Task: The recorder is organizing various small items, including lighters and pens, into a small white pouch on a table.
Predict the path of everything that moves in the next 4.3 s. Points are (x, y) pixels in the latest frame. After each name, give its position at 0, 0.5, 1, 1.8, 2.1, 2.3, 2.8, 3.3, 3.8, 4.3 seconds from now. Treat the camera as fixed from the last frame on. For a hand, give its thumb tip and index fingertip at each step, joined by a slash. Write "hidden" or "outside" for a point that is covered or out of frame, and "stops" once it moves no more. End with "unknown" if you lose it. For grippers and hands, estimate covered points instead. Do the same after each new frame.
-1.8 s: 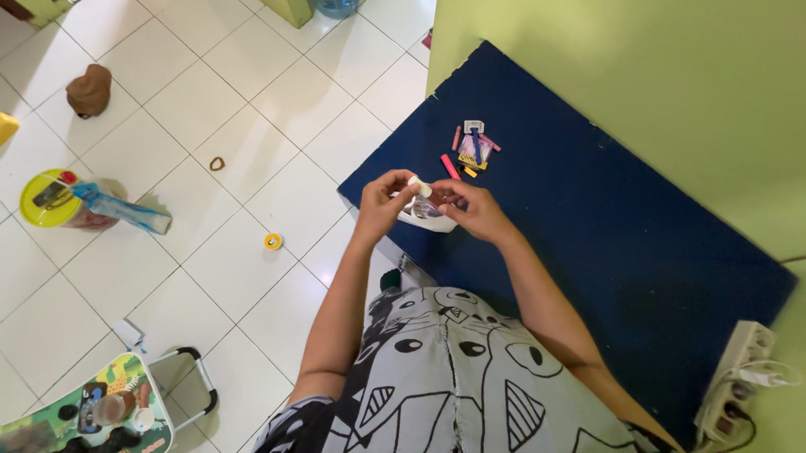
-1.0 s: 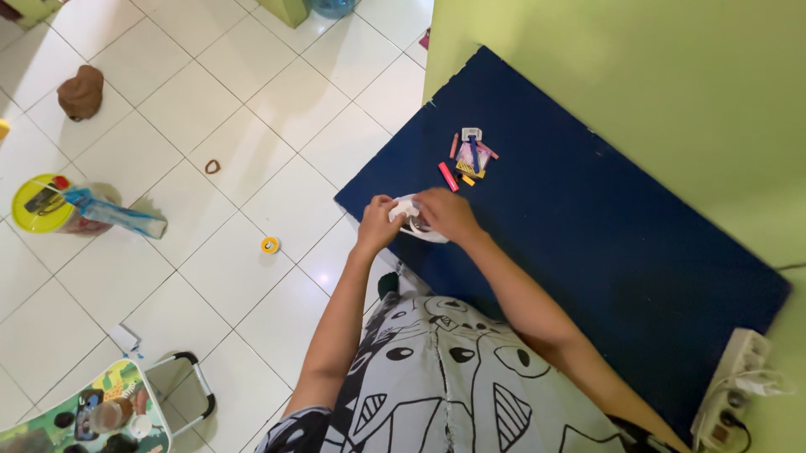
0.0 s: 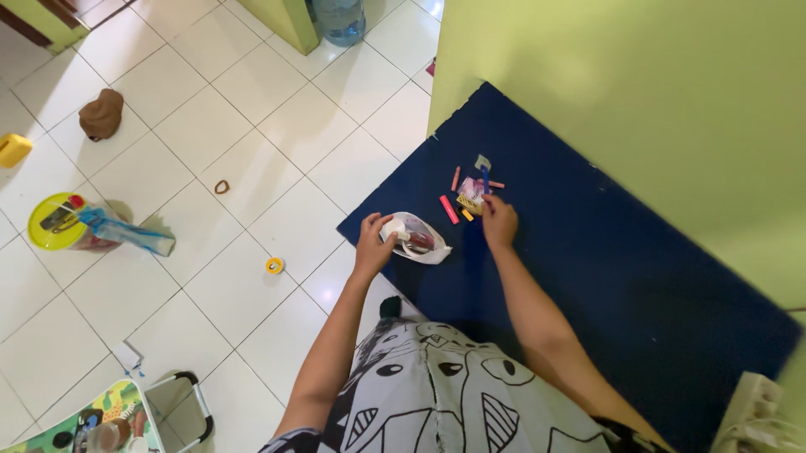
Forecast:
white pouch: (417, 239) (419, 227) (422, 217) (428, 236) (428, 243) (428, 244) (424, 241) (432, 228) stops
small white charger: (393, 229) (396, 216) (401, 208) hidden hidden hidden hidden hidden hidden hidden
blue razor: (485, 175) (448, 180) (423, 212) (444, 214) stops
pale pink crayon: (496, 185) (496, 185) (496, 185) (496, 185) (501, 175) (496, 173) (500, 182) (452, 183) (434, 197) hidden
left hand: (396, 233)/(391, 216) (398, 223)/(390, 205) (401, 219)/(393, 200) (408, 230)/(406, 211) (407, 232)/(404, 210) (406, 230)/(403, 210) (407, 226)/(403, 207) (423, 194)/(423, 174) (416, 207)/(415, 192) (410, 223)/(408, 209)
right hand: (482, 205)/(483, 197) (474, 194)/(467, 186) (443, 208)/(439, 199) (463, 196)/(461, 192) (493, 199)/(494, 187) (495, 195)/(497, 174) (498, 196)/(499, 190) (450, 199)/(440, 192) (437, 213)/(432, 198) (438, 214)/(433, 207)

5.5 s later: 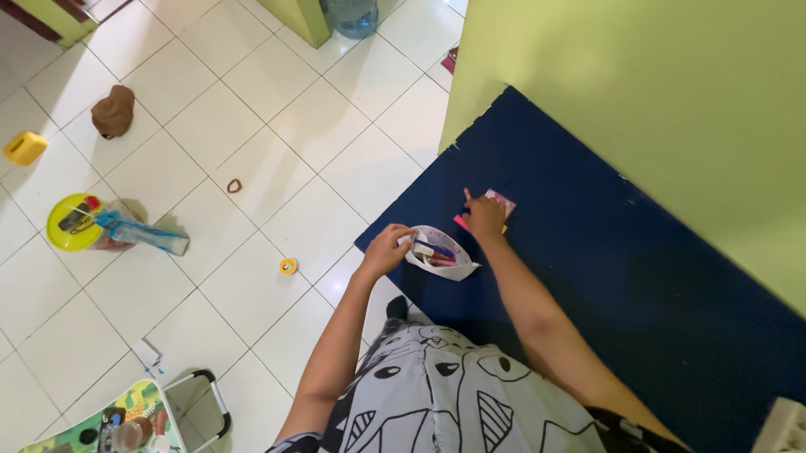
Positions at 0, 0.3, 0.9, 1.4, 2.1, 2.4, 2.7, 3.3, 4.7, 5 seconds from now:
white pouch: (440, 253) (435, 245) (439, 224) (437, 219) (435, 243) (433, 249) (432, 246) (431, 231) (421, 233) (424, 231)
bright pink lighter: (461, 223) (461, 223) (461, 223) (454, 200) (458, 216) (452, 216) (446, 218) (420, 221) hidden hidden
left hand: (412, 240)/(415, 231) (410, 238)/(410, 225) (420, 226)/(413, 208) (411, 223)/(408, 206) (405, 235)/(404, 226) (406, 237)/(405, 225) (406, 235)/(407, 222) (406, 217)/(403, 198) (403, 220)/(400, 222) (407, 222)/(404, 223)
right hand: (466, 215)/(467, 205) (468, 211)/(469, 201) (460, 195)/(453, 189) (459, 196)/(455, 187) (464, 217)/(462, 207) (459, 228)/(451, 220) (457, 225)/(452, 224) (434, 220)/(422, 205) (423, 236)/(421, 228) (422, 236)/(429, 226)

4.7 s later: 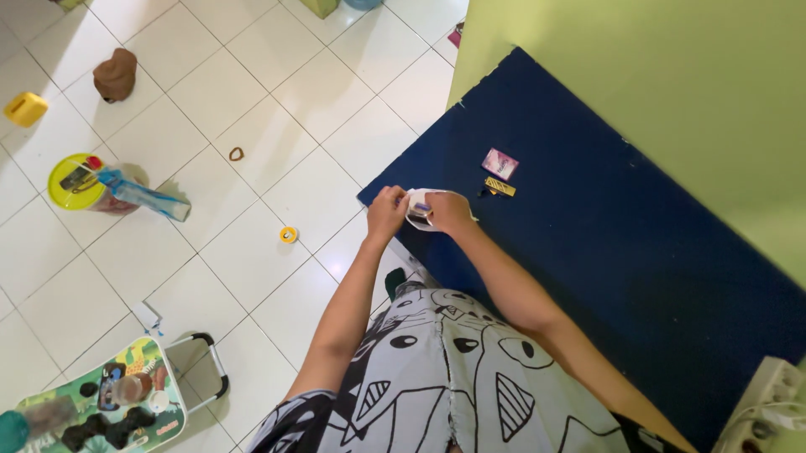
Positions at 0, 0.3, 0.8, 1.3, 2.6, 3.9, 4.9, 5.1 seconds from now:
white pouch: (426, 210) (429, 208) (441, 197) (443, 196) (440, 209) (442, 198) (449, 210) (449, 209)
black pen: hidden hidden hidden hidden hidden hidden (445, 201) (460, 190)
left hand: (409, 196)/(406, 197) (412, 198)/(409, 199) (410, 205)/(415, 192) (421, 200)/(417, 198) (422, 195)/(420, 192) (427, 198)/(418, 181) (434, 193)/(436, 190) (434, 192)/(434, 191)
right hand: (428, 213)/(426, 205) (427, 212)/(435, 202) (435, 202)/(436, 198) (427, 211)/(424, 202) (450, 194)/(446, 189) (439, 217)/(438, 203) (445, 215)/(451, 202) (451, 193)/(459, 187)

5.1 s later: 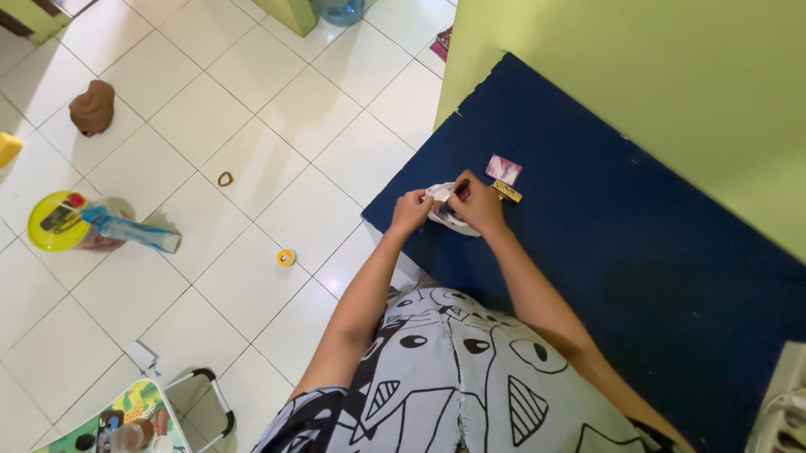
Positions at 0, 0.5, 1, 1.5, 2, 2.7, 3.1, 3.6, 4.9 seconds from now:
white pouch: (448, 210) (464, 194) (454, 201) (453, 198) (450, 196) (458, 196) (451, 194) (448, 194) (453, 202)
black pen: (458, 190) (450, 201) (443, 210) hidden hidden hidden hidden hidden (446, 194)
left hand: (432, 195)/(432, 194) (443, 183)/(443, 184) (420, 197)/(423, 184) (420, 202)/(424, 188) (416, 197)/(416, 197) (447, 197)/(450, 178) (438, 198)/(441, 173) (434, 204)/(446, 181) (425, 206)/(433, 184)
right hand: (450, 194)/(457, 188) (438, 205)/(443, 193) (447, 224)/(448, 220) (452, 216)/(447, 205) (467, 205)/(461, 205) (463, 191)/(466, 184) (448, 196)/(449, 189) (456, 195)/(460, 199) (488, 198)/(483, 186)

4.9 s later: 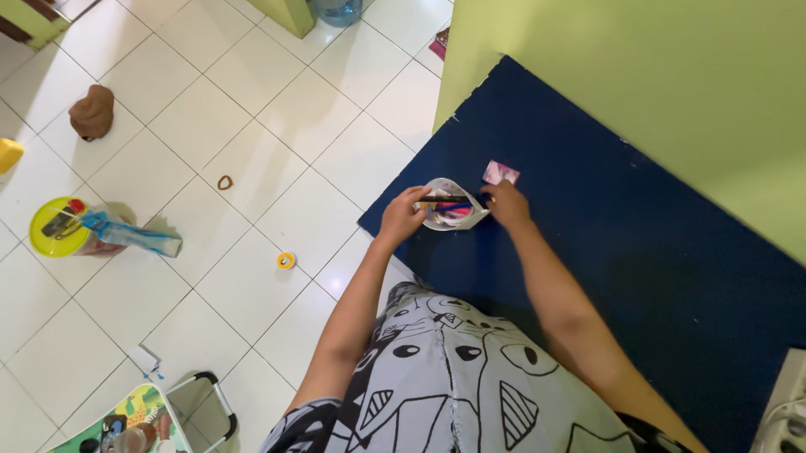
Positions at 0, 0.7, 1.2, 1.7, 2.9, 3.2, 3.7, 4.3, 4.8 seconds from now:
white pouch: (451, 206) (449, 204) (448, 201) (444, 199) (427, 205) (439, 195) (448, 193) (444, 201) (445, 209)
black pen: (443, 199) (442, 197) (439, 193) (439, 191) (414, 194) (423, 194) (440, 192) (436, 193) (437, 201)
left hand: (423, 211)/(431, 188) (423, 208)/(430, 187) (422, 203)/(424, 181) (417, 204)/(412, 192) (405, 203)/(405, 194) (417, 202)/(418, 193) (421, 198)/(424, 189) (417, 197)/(421, 181) (422, 206)/(425, 191)
right hand: (487, 201)/(482, 188) (488, 206)/(478, 197) (478, 211)/(475, 201) (484, 208)/(480, 187) (418, 205)/(428, 196) (413, 202)/(420, 199) (417, 207)/(409, 205) (489, 159)/(488, 157) (488, 200)/(495, 195)

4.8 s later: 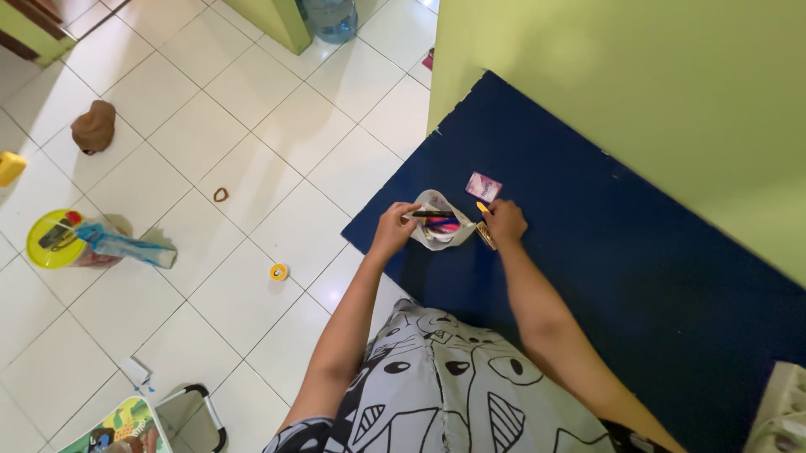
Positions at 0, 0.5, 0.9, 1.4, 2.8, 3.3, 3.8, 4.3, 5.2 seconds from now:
white pouch: (440, 221) (442, 219) (452, 211) (453, 208) (445, 209) (446, 215) (454, 206) (458, 196) (454, 189)
small yellow cap: (482, 206) (480, 186) hidden hidden hidden hidden hidden hidden hidden
flat yellow packet: (485, 235) (485, 235) (485, 235) (495, 220) (447, 218) (447, 218) (447, 218) (447, 218) hidden
small pink box: (484, 187) (484, 187) (484, 187) (484, 187) (482, 184) (479, 198) (495, 193) (455, 195) (449, 194)
black pen: (432, 214) (435, 211) (443, 203) (446, 201) (446, 204) (441, 207) (448, 198) (438, 185) hidden
left hand: (417, 219)/(420, 204) (420, 213)/(423, 200) (432, 207)/(431, 192) (431, 205)/(432, 189) (422, 200)/(423, 182) (421, 204)/(428, 193) (431, 200)/(434, 184) (437, 188)/(439, 172) (450, 198)/(439, 168)
right hand: (483, 213)/(489, 207) (479, 192)/(484, 187) (466, 188)/(467, 182) (490, 223)/(495, 209) (492, 192)/(485, 177) (480, 212)/(487, 190) (499, 186)/(506, 176) (462, 187)/(462, 167) (457, 208)/(467, 182)

